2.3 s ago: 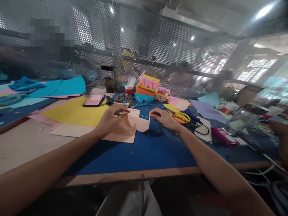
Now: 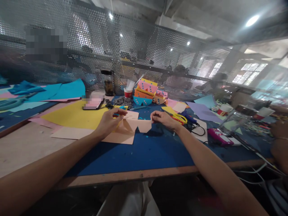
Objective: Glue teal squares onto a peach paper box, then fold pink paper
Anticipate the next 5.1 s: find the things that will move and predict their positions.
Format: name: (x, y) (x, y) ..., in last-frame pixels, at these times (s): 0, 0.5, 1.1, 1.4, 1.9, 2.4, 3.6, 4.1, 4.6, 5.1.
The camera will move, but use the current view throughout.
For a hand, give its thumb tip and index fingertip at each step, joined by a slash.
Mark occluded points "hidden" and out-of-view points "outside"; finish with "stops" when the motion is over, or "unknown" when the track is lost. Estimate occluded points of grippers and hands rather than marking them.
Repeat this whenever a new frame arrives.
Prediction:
left hand: (124, 116)/(127, 114) (126, 116)/(128, 117) (126, 118)/(127, 120) (126, 119)/(127, 120) (127, 119)/(128, 119) (127, 115)/(127, 115) (129, 116)/(129, 114) (131, 117)/(129, 119) stops

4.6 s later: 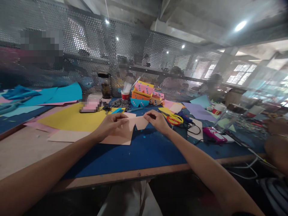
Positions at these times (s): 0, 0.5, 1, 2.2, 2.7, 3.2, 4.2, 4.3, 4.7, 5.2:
right hand: (144, 116)/(144, 118) (145, 115)/(145, 118) (146, 114)/(146, 117) (147, 113)/(145, 118) (146, 113)/(145, 118) (169, 109)/(168, 110) (188, 119)/(189, 117) (188, 120)/(190, 117) (187, 120)/(189, 117) (185, 117)/(186, 114)

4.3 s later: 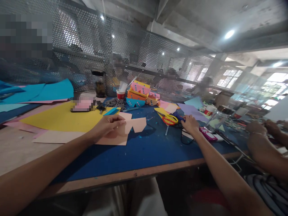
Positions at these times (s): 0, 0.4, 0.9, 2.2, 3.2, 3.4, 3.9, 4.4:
peach paper cutout: (133, 124) (133, 125) (133, 126) (132, 124) (124, 120) stops
blue hot glue gun: (180, 118) (181, 117) (177, 114) (199, 99) (149, 110) (147, 113) (141, 119) (140, 120)
left hand: (127, 121)/(124, 124) (127, 122)/(124, 124) (127, 122)/(124, 124) (127, 121)/(124, 124) (117, 116)/(115, 119) stops
right hand: (182, 120)/(184, 118) (181, 120)/(183, 118) (180, 117)/(181, 115) (193, 101)/(195, 100) (145, 121)/(145, 122) (143, 125)/(145, 125) (139, 130)/(144, 131) (139, 131)/(145, 132)

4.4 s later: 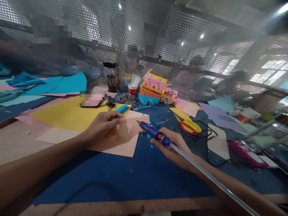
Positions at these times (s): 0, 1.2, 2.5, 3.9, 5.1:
blue hot glue gun: (155, 133) (158, 130) (154, 133) (153, 134) (166, 120)
right hand: (151, 141)/(159, 143) (152, 141)/(159, 141) (151, 140)/(158, 142) (152, 139)/(160, 142) (157, 133)/(160, 133)

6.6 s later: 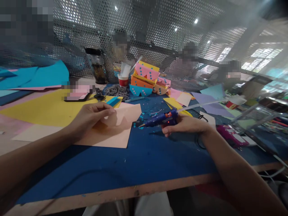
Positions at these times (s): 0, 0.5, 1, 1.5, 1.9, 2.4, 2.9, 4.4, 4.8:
blue hot glue gun: (161, 119) (153, 118) (150, 120) stops
small teal paper square: (138, 127) (130, 113) (129, 115) (129, 115) (129, 115) (129, 114) stops
right hand: (162, 133)/(165, 132) (149, 128)/(151, 126) (147, 129)/(152, 127) (147, 130)/(153, 129) (146, 129)/(154, 129) (148, 129)/(153, 128) (147, 129)/(154, 129) (146, 129)/(155, 131) (147, 129)/(156, 131)

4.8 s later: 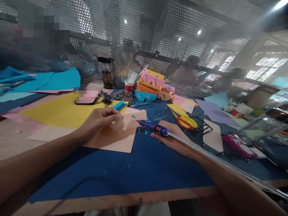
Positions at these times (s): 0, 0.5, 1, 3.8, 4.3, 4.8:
peach paper cutout: (130, 120) (130, 120) (131, 120) hidden (125, 110) (129, 116)
blue hot glue gun: (154, 127) (154, 127) (154, 127) (168, 122) (170, 119) (161, 123)
small teal paper square: (134, 116) (134, 116) (133, 116) hidden (127, 105) (131, 112)
small teal paper square: hidden hidden hidden hidden (145, 122) (137, 117)
right hand: (152, 135)/(160, 137) (152, 135)/(160, 137) (152, 134)/(161, 137) (168, 135)/(170, 132) (166, 131)/(171, 134) (156, 132)/(159, 132)

